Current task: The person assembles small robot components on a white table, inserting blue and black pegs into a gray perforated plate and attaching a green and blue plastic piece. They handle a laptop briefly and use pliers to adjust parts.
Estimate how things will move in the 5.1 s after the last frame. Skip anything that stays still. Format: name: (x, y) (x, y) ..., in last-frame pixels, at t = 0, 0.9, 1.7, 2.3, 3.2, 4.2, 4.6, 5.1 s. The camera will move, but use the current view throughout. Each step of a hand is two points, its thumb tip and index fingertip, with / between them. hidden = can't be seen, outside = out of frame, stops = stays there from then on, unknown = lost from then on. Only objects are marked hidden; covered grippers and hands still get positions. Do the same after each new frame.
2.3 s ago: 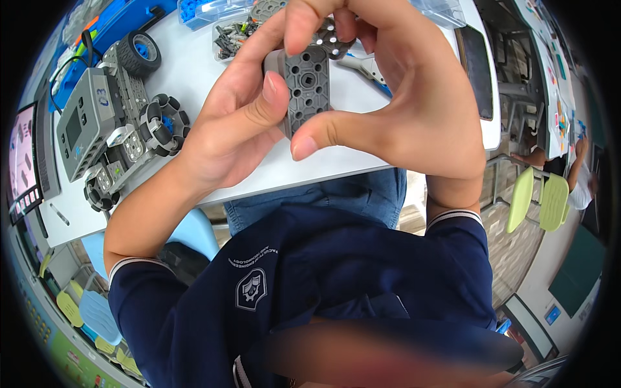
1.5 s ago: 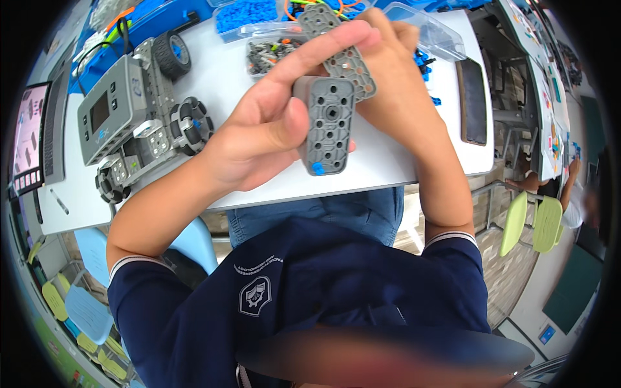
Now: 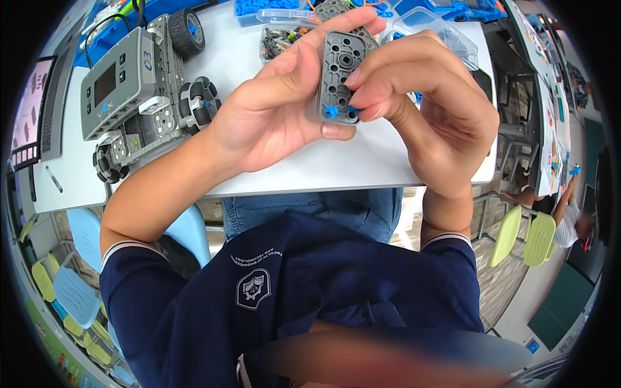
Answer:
gray rectangular motor block: (343, 78) (342, 82) (339, 92) (320, 52) (375, 136) hidden hidden hidden
gray perforated plate with shafts: (342, 17) (366, 37) (377, 34) (360, 17) (404, 75) hidden hidden hidden
small blue connector peg: (331, 113) (329, 122) (326, 147) (309, 96) (368, 166) hidden hidden hidden
small blue connector peg: (352, 113) hidden (352, 144) (336, 95) hidden hidden hidden hidden
left hand: (310, 20)/(355, 18) (331, 46)/(342, 19) (257, 47)/outside (235, 8)/outside (389, 117)/(429, 95) (358, 130)/(386, 124) (362, 123)/(392, 116) (399, 98)/(422, 90)
right hand: (358, 102)/(362, 93) (369, 116)/(360, 108) (382, 89)/(439, 42) (377, 87)/(374, 84) outside (59, 113)/(65, 98) (57, 110)/(64, 96) (36, 117)/(40, 103)

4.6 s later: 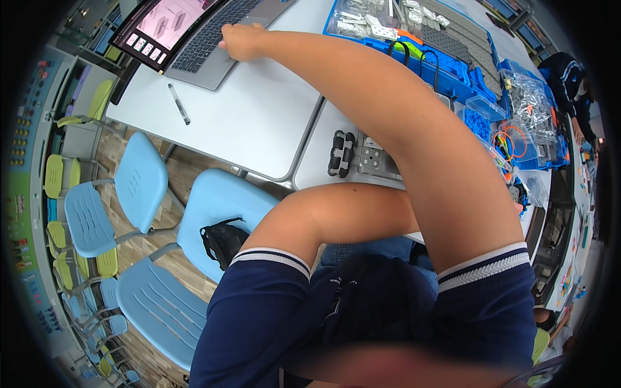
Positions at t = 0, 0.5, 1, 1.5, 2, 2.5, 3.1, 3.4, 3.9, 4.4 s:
gray rectangular motor block: hidden hidden (494, 223) (492, 209) (500, 217) (499, 212) (491, 221) (499, 214) stops
gray perforated plate with shafts: hidden hidden hidden (506, 189) (513, 177) (511, 171) (506, 191) (515, 189) (511, 191) (515, 194)
small blue connector peg: hidden hidden hidden hidden (493, 232) (493, 229) (486, 242) (492, 234) stops
small blue connector peg: hidden hidden hidden (518, 176) (512, 206) (507, 211) (501, 217) (501, 205) (497, 201) (503, 197)
left hand: (487, 224)/(493, 224) (509, 217)/(513, 214) (512, 227)/(517, 206) (502, 232)/(510, 186) (510, 209)/(505, 187) (509, 210)/(507, 183) (506, 234)/(494, 169) (520, 224)/(504, 154) (507, 205)/(499, 163) (507, 198)/(508, 167)
right hand: (218, 44)/(228, 39) (210, 27)/(219, 19) (543, 111)/(547, 101) (528, 179)/(528, 173) (511, 198)/(516, 196) (515, 195)/(519, 191) (502, 216)/(518, 197) (527, 201)/(529, 198) (505, 199)/(504, 200) (507, 198)/(505, 199)

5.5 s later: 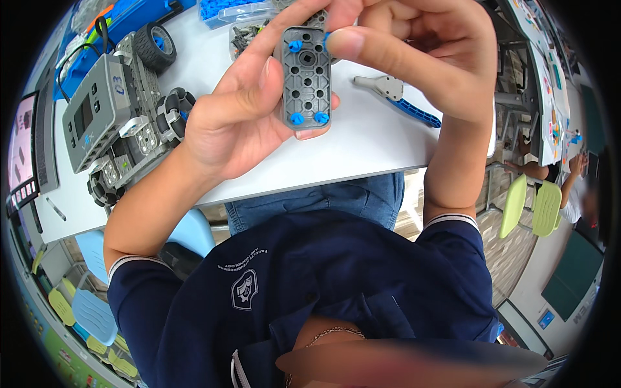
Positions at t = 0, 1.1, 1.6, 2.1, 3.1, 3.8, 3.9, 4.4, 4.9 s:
gray rectangular motor block: (307, 78) (293, 74) (302, 77) (306, 75) (304, 79) (325, 120) (322, 102) (310, 66) (304, 55)
gray perforated plate with shafts: (312, 19) (307, 10) (338, 47) (342, 50) (316, 13) (336, 39) (329, 28) outside (352, 4)
small blue connector peg: (296, 118) (277, 120) (289, 119) (295, 115) (293, 122) (317, 171) (323, 151) (337, 106) (353, 71)
small blue connector peg: (320, 118) (306, 121) (315, 122) (321, 117) (320, 124) (337, 169) (341, 147) (352, 99) (355, 57)
small blue connector peg: (295, 47) (284, 36) (295, 41) (301, 39) (303, 42) (334, 98) (331, 75) (309, 33) (302, 33)
small blue connector peg: (327, 40) (310, 35) (331, 31) (322, 42) hidden (357, 100) (352, 78) (330, 30) (308, 21)
left hand: (232, 60)/(313, 26) (192, 56)/(309, 41) (226, 49)/(313, 50) (252, 59)/(300, 23) (235, 47)/(304, 27) (297, 75)/(342, 19) (288, 68)/(329, 14) (249, 57)/(293, 2) (284, 61)/(293, 18)
right hand: (336, 41)/(331, 27) (300, 33)/(303, 10) (319, 33)/(324, 15) (314, 32)/(319, 26) (335, 36)/(315, 28) (376, 29)/outside (360, 26)/(359, 27) (385, 2)/(384, 4) (388, 38)/(400, 17)

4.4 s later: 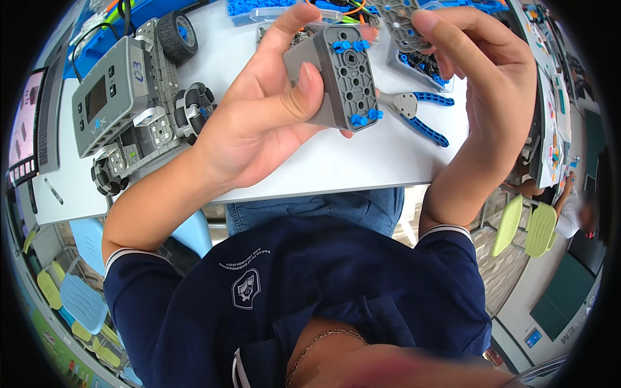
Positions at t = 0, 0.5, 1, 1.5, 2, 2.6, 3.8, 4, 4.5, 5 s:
gray rectangular motor block: (338, 78) (331, 65) (332, 62) (330, 62) (330, 62) (316, 66) (315, 53) (332, 44) (352, 43) hidden
gray perforated plate with shafts: (404, 19) (386, 24) (350, 26) (338, 26) (333, 28) (326, 32) (326, 18) (342, 15) (344, 24) (347, 32)
small blue connector peg: (359, 120) (376, 88) (379, 67) (375, 56) (372, 53) hidden (366, 31) hidden hidden hidden
small blue connector peg: (375, 114) (380, 74) (376, 56) hidden hidden hidden hidden hidden hidden hidden
small blue connector peg: (341, 46) (332, 43) (325, 35) (319, 33) (314, 38) (300, 40) (278, 28) hidden hidden hidden
small blue connector peg: (361, 46) (339, 32) (326, 26) hidden hidden hidden hidden hidden hidden hidden
left hand: (285, 62)/(324, 11) (315, 70)/(321, 27) (315, 54)/(312, 16) (327, 61)/(313, 27) (311, 39)/(323, 27) outside/(312, 10) (177, 6)/outside outside/(329, 5) (276, 18)/outside (297, 56)/outside
right hand: (414, 25)/(413, 26) (415, 60)/(430, 43) (389, 74)/(398, 47) (394, 61)/(384, 33) (391, 57)/(380, 29) (360, 78)/(380, 49) (338, 70)/outside (353, 55)/outside (381, 47)/outside (374, 19)/(351, 0)

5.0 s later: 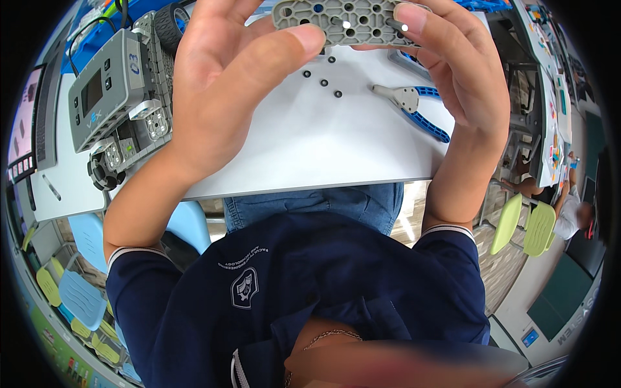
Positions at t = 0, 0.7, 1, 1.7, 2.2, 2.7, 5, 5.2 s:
gray perforated plate with shafts: (349, 23) (343, 26) (349, 24) (370, 22) (371, 33) (372, 39) (358, 77) (352, 70)
small blue connector peg: hidden hidden hidden hidden (415, 48) (414, 54) (360, 115) (354, 107)
small blue connector peg: hidden hidden hidden hidden (417, 25) (417, 33) (380, 107) (374, 99)
left hand: (298, 46)/outside (310, 52)/outside (316, 67)/outside (326, 35)/outside (310, 31)/(322, 3) (310, 49)/(321, 7) (307, 45)/(313, 16) (299, 40)/(308, 15)
right hand: (377, 11)/outside (375, 11)/outside (380, 18)/outside (391, 17)/outside (429, 54)/outside (422, 63)/(375, 4) (355, 89)/(326, 34) (349, 83)/(319, 35)

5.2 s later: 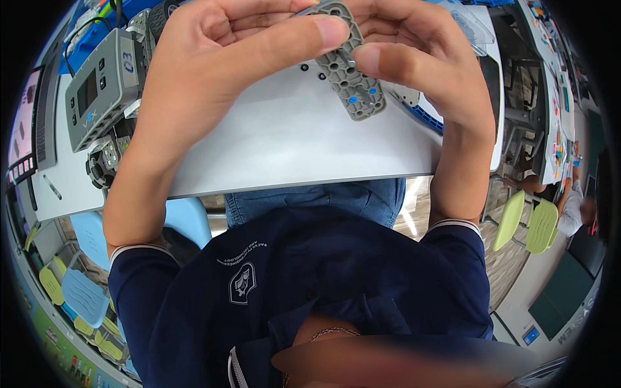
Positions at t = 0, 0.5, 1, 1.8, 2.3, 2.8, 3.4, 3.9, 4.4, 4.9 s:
gray perforated plate with shafts: (349, 62) (348, 62) (348, 37) (365, 39) (368, 50) (351, 33) stops
small blue connector peg: (352, 100) (353, 100) (355, 73) hidden hidden hidden hidden hidden hidden hidden
small blue connector peg: (373, 91) (371, 92) (377, 65) hidden hidden hidden hidden hidden hidden hidden
small blue connector peg: hidden (349, 39) (353, 5) hidden hidden hidden hidden hidden hidden hidden
left hand: (293, 32)/(304, 8) (292, 30)/(299, 8) (326, 53)/outside (298, 37)/outside (319, 76)/outside (44, 94)/(36, 95) (63, 88)/(52, 97) stops
right hand: (347, 74)/(316, 27) (350, 75)/(321, 20) (361, 32)/(340, 4) (378, 45)/outside (364, 50)/outside (353, 35)/outside stops

